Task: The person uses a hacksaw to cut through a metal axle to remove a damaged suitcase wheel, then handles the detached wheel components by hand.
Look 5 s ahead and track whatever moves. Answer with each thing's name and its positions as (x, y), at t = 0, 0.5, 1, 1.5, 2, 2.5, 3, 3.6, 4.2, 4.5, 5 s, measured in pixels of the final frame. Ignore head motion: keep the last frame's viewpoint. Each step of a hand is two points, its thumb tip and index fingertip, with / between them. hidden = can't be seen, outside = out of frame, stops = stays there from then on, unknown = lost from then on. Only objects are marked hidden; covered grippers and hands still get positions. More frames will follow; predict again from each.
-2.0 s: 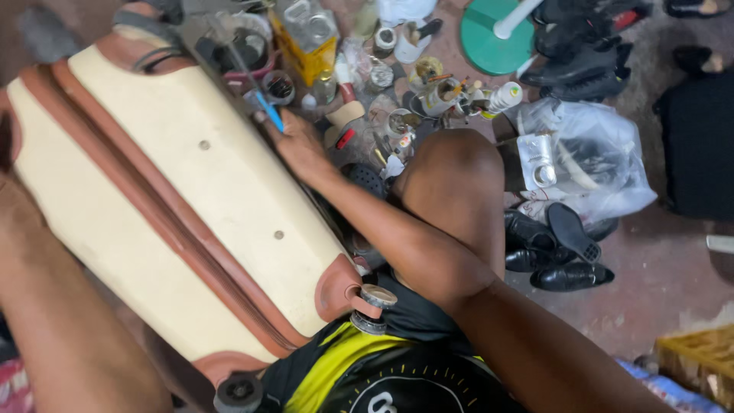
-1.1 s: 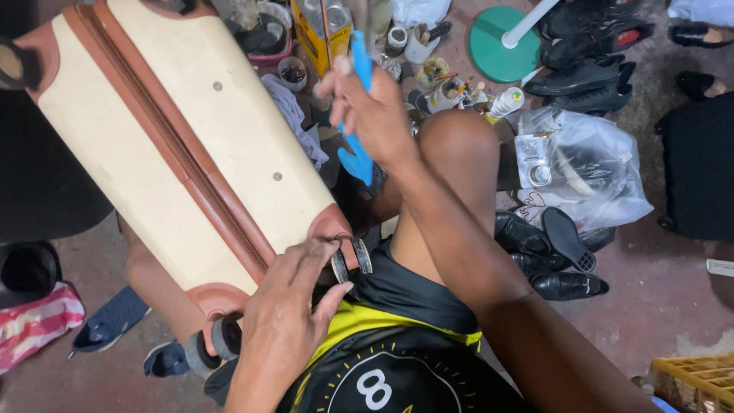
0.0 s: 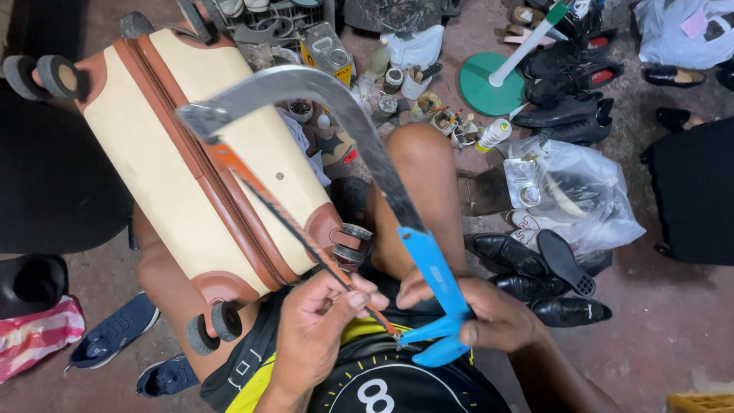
hacksaw with blue handle: (373, 195) (372, 169) (333, 142) (266, 177) (253, 187) (224, 220) (259, 178) (225, 214) (218, 220) (263, 257) (214, 201)
cream suitcase with brown trim: (204, 170) (204, 170) (193, 154) (195, 145) (192, 142) (210, 127) (225, 127) (224, 124) (222, 130) (220, 126) (218, 133)
worn suitcase wheel: (347, 255) (347, 255) (338, 241) (327, 220) (329, 218) stops
left hand: (358, 296)/(366, 288) (318, 276)/(303, 229) (353, 265)/(312, 221) (334, 250)/(303, 224) (318, 246)/(301, 237) (323, 245)/(307, 234) (330, 239)/(310, 225) (327, 242)/(306, 235) (330, 242)/(306, 232) (328, 242)/(307, 229) (329, 242)/(303, 236)
right hand: (469, 334)/(414, 313) (492, 295)/(448, 282) (464, 284)/(451, 275) (410, 299)/(408, 274) (392, 296)/(393, 270) (378, 306)/(372, 269) (387, 292)/(384, 263) (375, 306)/(369, 269) (381, 310)/(379, 269) (414, 338)/(401, 290) (368, 291)/(364, 258)

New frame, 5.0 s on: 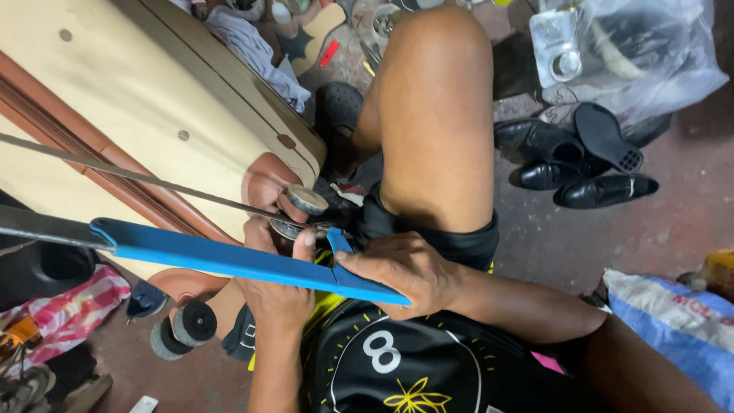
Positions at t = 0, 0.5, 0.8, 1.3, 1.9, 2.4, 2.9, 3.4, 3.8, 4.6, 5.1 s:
hacksaw with blue handle: (143, 243) (181, 254) (143, 228) (173, 243) (146, 245) (155, 247) (250, 256) (173, 205) (249, 184) (362, 133) (364, 125)
cream suitcase with brown trim: (120, 138) (115, 142) (118, 138) (114, 133) (117, 128) (135, 140) (125, 140) (93, 156) (100, 176) (184, 216) (189, 212)
worn suitcase wheel: (287, 229) (288, 236) (288, 228) (291, 224) (285, 227) (282, 230) (286, 231) (291, 229) (294, 226) (314, 215) (317, 213)
left hand: (312, 232)/(281, 227) (307, 237)/(280, 222) (311, 229)/(277, 219) (313, 226)/(283, 220) (312, 228)/(277, 226) (305, 224)/(272, 211) (307, 218)/(263, 190) (319, 212)/(282, 193) (326, 215)/(279, 192) (340, 228)/(299, 218) (341, 227)/(303, 215)
right hand: (365, 284)/(349, 261) (389, 298)/(372, 271) (366, 286)/(351, 261) (393, 288)/(375, 266) (359, 290)/(374, 276) (357, 297)/(374, 282) (425, 314)/(440, 306) (363, 273)/(372, 276) (404, 273)/(410, 279) (458, 238)/(463, 253) (457, 235)/(463, 250)

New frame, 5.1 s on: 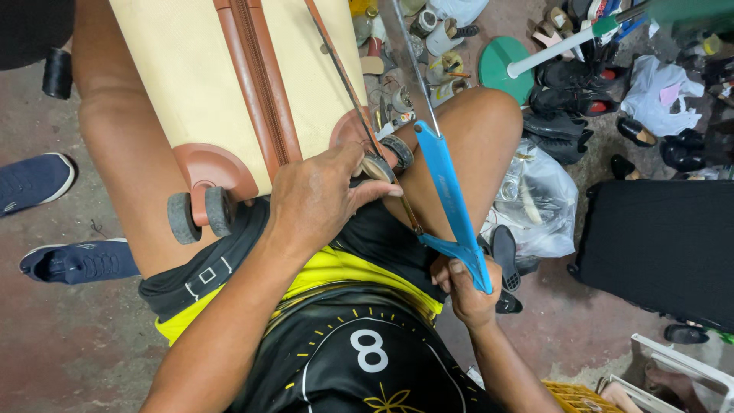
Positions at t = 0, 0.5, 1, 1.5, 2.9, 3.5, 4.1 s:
hacksaw with blue handle: (424, 135) (397, 144) (364, 147) (353, 152) (325, 145) (304, 188) (283, 59)
cream suitcase with brown trim: (255, 86) (246, 66) (247, 36) (257, 19) (273, 2) outside outside
worn suitcase wheel: (378, 170) (376, 170) (374, 169) (378, 170) (355, 171) (355, 163) (361, 165)
left hand: (396, 192)/(359, 165) (395, 192)/(348, 176) (392, 189)/(343, 171) (385, 197)/(354, 135) (377, 189)/(358, 133) (387, 177)/(347, 145) (389, 175)/(348, 158)
right hand: (454, 259)/(442, 278) (444, 268)/(436, 283) (435, 270)/(431, 278) (426, 277)/(420, 286) (422, 283)/(428, 289) (426, 318)/(436, 319) (402, 239)/(417, 242)

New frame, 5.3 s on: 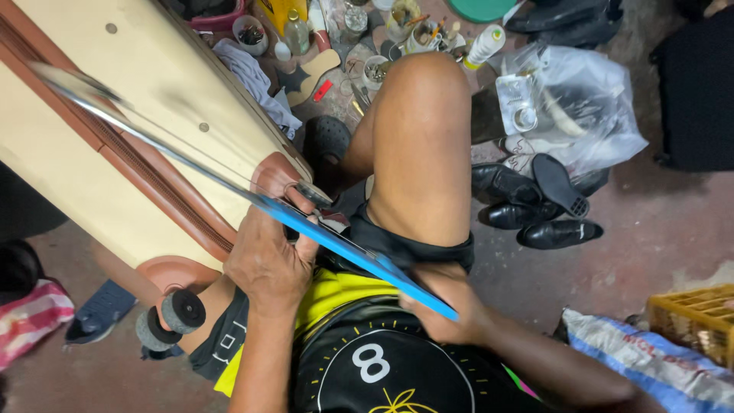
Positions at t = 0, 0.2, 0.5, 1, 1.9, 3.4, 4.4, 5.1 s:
hacksaw with blue handle: (258, 202) (315, 231) (230, 161) (347, 217) (313, 128) (359, 195) (356, 209) (344, 200)
cream suitcase with brown trim: (132, 138) (118, 166) (111, 171) (140, 175) (157, 173) (147, 180) (126, 163) (143, 180)
worn suitcase wheel: (294, 229) (293, 231) (304, 233) (308, 224) (322, 219) (306, 208) (313, 225) (325, 241)
left hand: (322, 217)/(289, 196) (321, 222)/(290, 213) (324, 221)/(278, 195) (332, 222)/(290, 201) (339, 210)/(297, 195) (334, 206)/(294, 197) (339, 221)/(303, 205) (343, 218)/(303, 205)
right hand: (408, 299)/(417, 301) (432, 311)/(436, 316) (366, 259)/(368, 267) (435, 295)/(434, 298) (421, 260)/(425, 275) (442, 309)/(443, 309) (442, 304)/(446, 311) (424, 281)/(425, 286)

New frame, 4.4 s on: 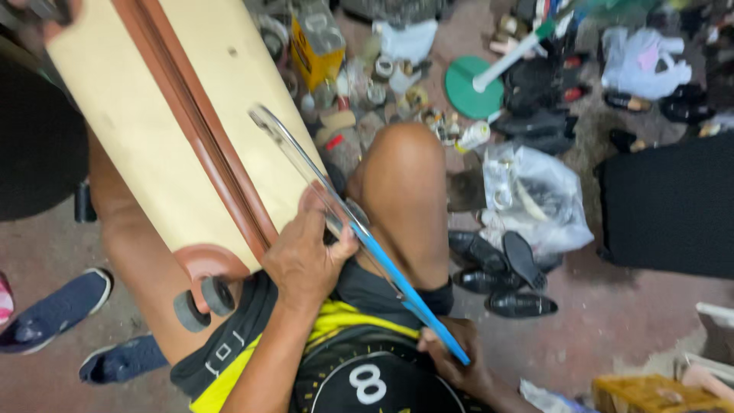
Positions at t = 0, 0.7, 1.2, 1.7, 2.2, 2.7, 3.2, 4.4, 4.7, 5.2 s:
hacksaw with blue handle: (358, 229) (351, 217) (363, 216) (285, 141) (235, 177) (218, 206) (220, 203) (224, 187) (260, 210) (259, 151)
cream suitcase with brown trim: (189, 126) (199, 144) (196, 156) (193, 136) (230, 106) (251, 90) (248, 90) (251, 83) (233, 75) (211, 97)
worn suitcase wheel: (334, 225) (343, 240) (339, 235) (333, 222) (334, 218) (333, 222) (331, 221) (336, 218) (335, 213) hidden
left hand: (359, 225)/(328, 206) (365, 222)/(329, 205) (357, 220)/(321, 194) (354, 223)/(321, 195) (359, 227)/(323, 197) (360, 228)/(322, 207) (355, 228)/(324, 207) (364, 216)/(331, 203) (362, 205)/(326, 205) (383, 207)/(340, 180)
right hand: (424, 331)/(425, 340) (411, 305)/(410, 311) (420, 319)/(424, 322) (375, 275)/(375, 278) (370, 279)/(382, 272) (377, 292)/(387, 277) (379, 288)/(390, 274) (381, 291)/(394, 279) (402, 320)/(412, 314) (392, 286)/(394, 294)

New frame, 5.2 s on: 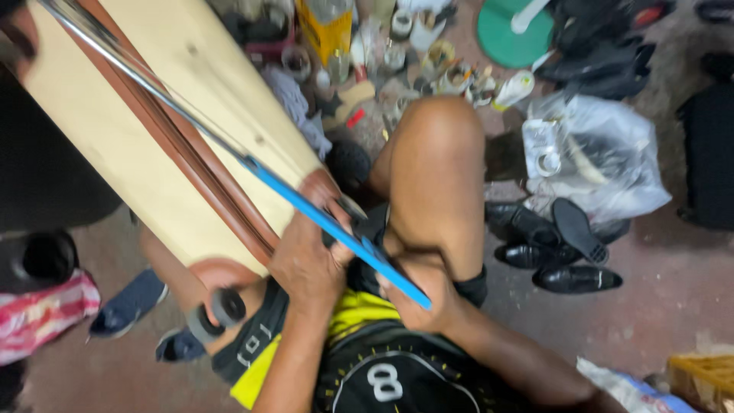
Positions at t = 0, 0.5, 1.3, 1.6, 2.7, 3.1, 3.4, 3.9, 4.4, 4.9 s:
hacksaw with blue handle: (252, 168) (264, 146) (289, 157) (390, 243) (339, 178) (260, 134) (367, 219) (377, 212) (381, 220) (253, 151)
cream suitcase with brown trim: (172, 143) (175, 138) (177, 157) (162, 158) (190, 159) (181, 160) (191, 157) (193, 152) (189, 167) (173, 145)
worn suitcase wheel: hidden hidden (332, 220) (333, 230) (333, 213) (317, 213) (328, 212) (334, 205) (325, 208) hidden
left hand: (361, 224)/(324, 193) (361, 220)/(328, 197) (363, 218)/(324, 197) (356, 230)/(313, 194) (355, 214)/(319, 184) (350, 214)/(318, 192) (353, 206)/(317, 191) (350, 197)/(320, 181) (342, 198)/(312, 184) (308, 213)/(310, 198)
right hand: (399, 286)/(402, 293) (385, 265)/(387, 276) (401, 279)/(406, 290) (445, 300)/(451, 311) (429, 304)/(441, 312) (387, 273)/(401, 280) (430, 311)/(443, 316) (432, 308)/(451, 322) (432, 309)/(450, 322) (370, 267)/(386, 275)

